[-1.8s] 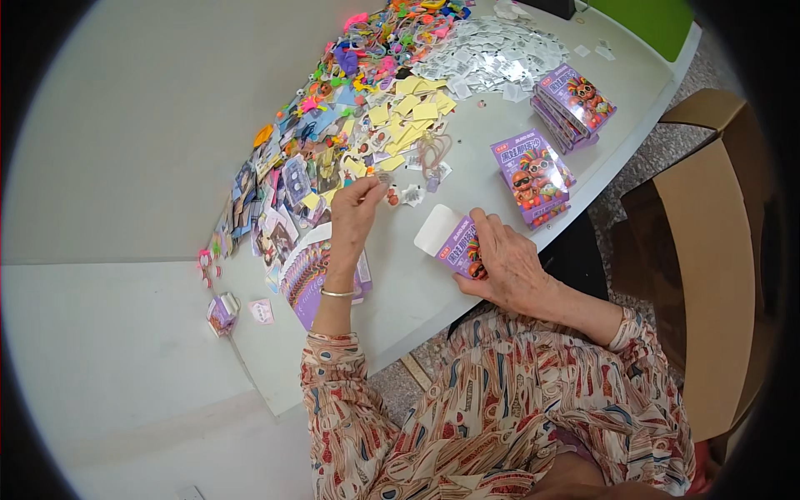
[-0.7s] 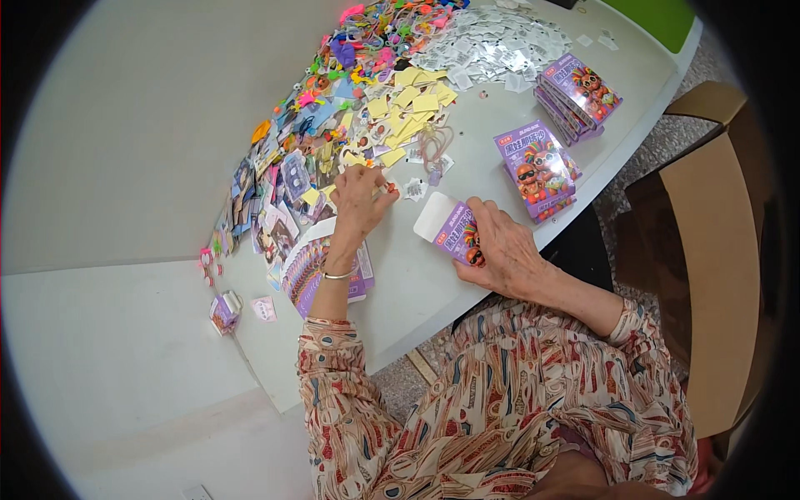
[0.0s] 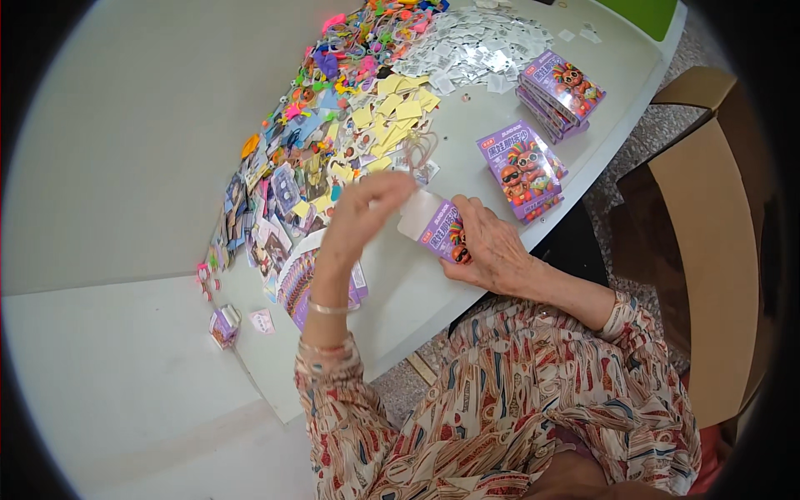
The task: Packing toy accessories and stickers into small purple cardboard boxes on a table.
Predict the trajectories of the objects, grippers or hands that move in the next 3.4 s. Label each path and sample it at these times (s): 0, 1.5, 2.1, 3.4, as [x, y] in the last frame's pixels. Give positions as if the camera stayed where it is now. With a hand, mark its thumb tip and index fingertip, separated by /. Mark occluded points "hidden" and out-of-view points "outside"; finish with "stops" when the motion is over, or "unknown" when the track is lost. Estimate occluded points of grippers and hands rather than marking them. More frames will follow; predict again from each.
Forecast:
cord necklace with pendant: [420, 154] [396, 190] [375, 189] [375, 189]
left hand: [409, 193]/[412, 187] [383, 179]/[373, 179] [302, 187]/[295, 186] [394, 227]/[401, 205]

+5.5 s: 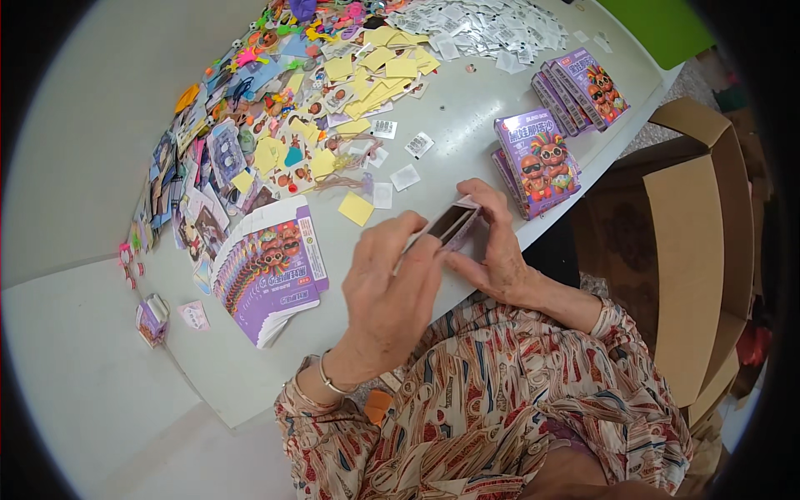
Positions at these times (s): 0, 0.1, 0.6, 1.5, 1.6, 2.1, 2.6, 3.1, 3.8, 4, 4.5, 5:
open purple cardboard box: [458, 227] [456, 228] [451, 211] [487, 255] [484, 253] [481, 259] [491, 275] [488, 263] [403, 234] [426, 227] [450, 235] [467, 238]
photo sticker cards: [445, 225] [444, 225] [433, 202] [478, 253] [476, 251] [478, 256] [488, 277] [484, 262] [453, 254] [442, 252] [413, 244] [418, 245]
left hand: [430, 255]/[432, 234] [438, 261]/[435, 235] [393, 249]/[383, 220] [392, 189]/[384, 172] [372, 183]/[365, 168] [397, 182]/[400, 177] [376, 199]/[374, 189] [354, 188]/[354, 180] [338, 237]/[347, 220] [341, 238]/[347, 222] [366, 241]/[357, 225] [431, 273]/[419, 207]
right hand: [447, 255]/[467, 190] [445, 254]/[469, 196] [439, 243]/[467, 174] [475, 289]/[498, 217] [472, 286]/[498, 215] [470, 292]/[499, 219] [459, 301]/[506, 234] [463, 294]/[497, 226] [464, 258]/[420, 213] [477, 249]/[441, 211] [492, 260]/[474, 218] [494, 273]/[482, 213]

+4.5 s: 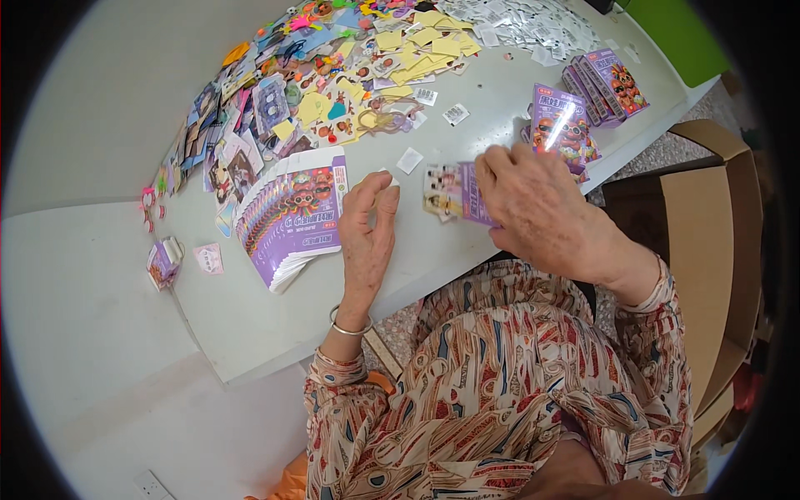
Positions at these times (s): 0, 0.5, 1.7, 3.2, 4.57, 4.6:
open purple cardboard box: [478, 194] [493, 202] [493, 221] [473, 212] [471, 205] [469, 204]
photo sticker cards: [444, 191] [446, 202] [366, 241] [374, 246] [401, 254] [400, 254]
left hand: [396, 194]/[390, 180] [454, 235]/[450, 168] [425, 232]/[428, 204] [446, 196]/[442, 193] [405, 274]/[381, 241] [402, 272]/[379, 242]
right hand: [515, 224]/[502, 179] [515, 240]/[509, 179] [509, 262]/[524, 214] [480, 247]/[497, 198] [462, 236]/[493, 175] [462, 236]/[491, 175]

